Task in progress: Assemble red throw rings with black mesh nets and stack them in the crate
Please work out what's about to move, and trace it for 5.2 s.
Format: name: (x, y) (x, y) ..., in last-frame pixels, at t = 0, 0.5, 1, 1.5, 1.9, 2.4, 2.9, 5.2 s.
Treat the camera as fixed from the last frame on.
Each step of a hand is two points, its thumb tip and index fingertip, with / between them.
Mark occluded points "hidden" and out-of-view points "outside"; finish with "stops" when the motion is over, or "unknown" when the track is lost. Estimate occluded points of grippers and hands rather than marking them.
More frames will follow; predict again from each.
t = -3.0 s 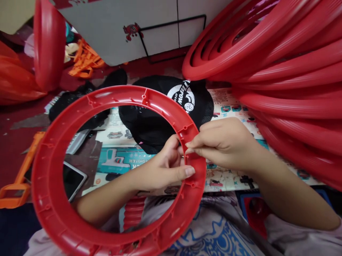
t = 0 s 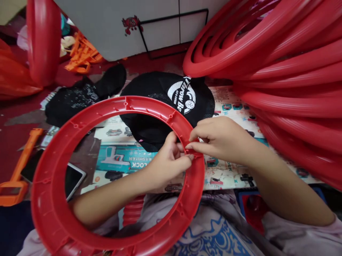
red plastic throw ring half: (118, 179) (107, 168) (95, 163) (102, 169) (101, 167) (110, 170) (123, 178) hidden
left hand: (196, 156)/(191, 139) (188, 174)/(196, 151) (193, 151)/(191, 136) (190, 164)/(192, 150) (192, 171)/(196, 150) (200, 168)/(198, 142) (195, 152)/(191, 137) unknown

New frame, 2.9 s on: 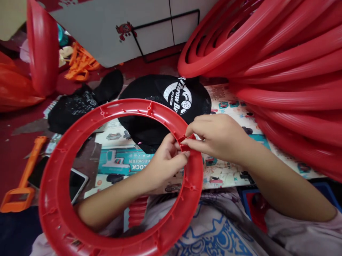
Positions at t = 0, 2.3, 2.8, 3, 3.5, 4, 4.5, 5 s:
red plastic throw ring half: (121, 181) hidden hidden (162, 163) (115, 164) (105, 163) (109, 170) (104, 167)

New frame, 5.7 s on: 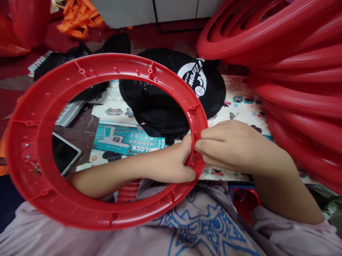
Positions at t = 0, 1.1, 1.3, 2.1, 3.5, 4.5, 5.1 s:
red plastic throw ring half: (107, 141) (119, 143) (119, 144) (124, 156) (104, 146) (111, 147) (104, 142)
left hand: (192, 174)/(201, 146) (192, 178)/(207, 147) (192, 181)/(208, 148) (207, 182)/(213, 135) (208, 161)/(206, 123) (205, 154)/(205, 136) (197, 160)/(203, 135)
right hand: (201, 146)/(209, 153) (206, 126)/(205, 131) (208, 126)/(203, 132) (201, 125)/(202, 130) (201, 135)/(198, 138) (202, 138)/(205, 143) (208, 130)/(204, 136)

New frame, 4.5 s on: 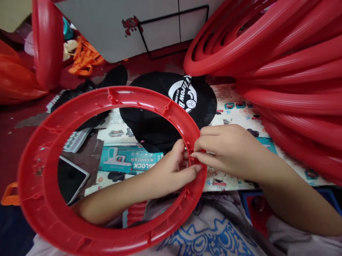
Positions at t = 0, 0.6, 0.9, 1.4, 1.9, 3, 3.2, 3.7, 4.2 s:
red plastic throw ring half: (112, 171) (106, 168) (105, 167) (112, 169) (112, 175) (111, 175) (108, 174) (110, 175) (112, 171)
left hand: (201, 166)/(200, 148) (194, 173)/(198, 148) (196, 178)/(197, 156) (202, 172)/(202, 142) (196, 170)/(195, 148) (195, 173)/(196, 152) (197, 179)/(198, 158) (201, 181)/(201, 153) (207, 179)/(205, 152)
right hand: (197, 150)/(201, 155) (199, 144)/(198, 149) (198, 144)/(198, 150) (195, 147)/(195, 150) (198, 145)/(197, 146) (198, 149)/(195, 150) (199, 150)/(194, 152) (197, 151)/(205, 155) (201, 151)/(208, 156)

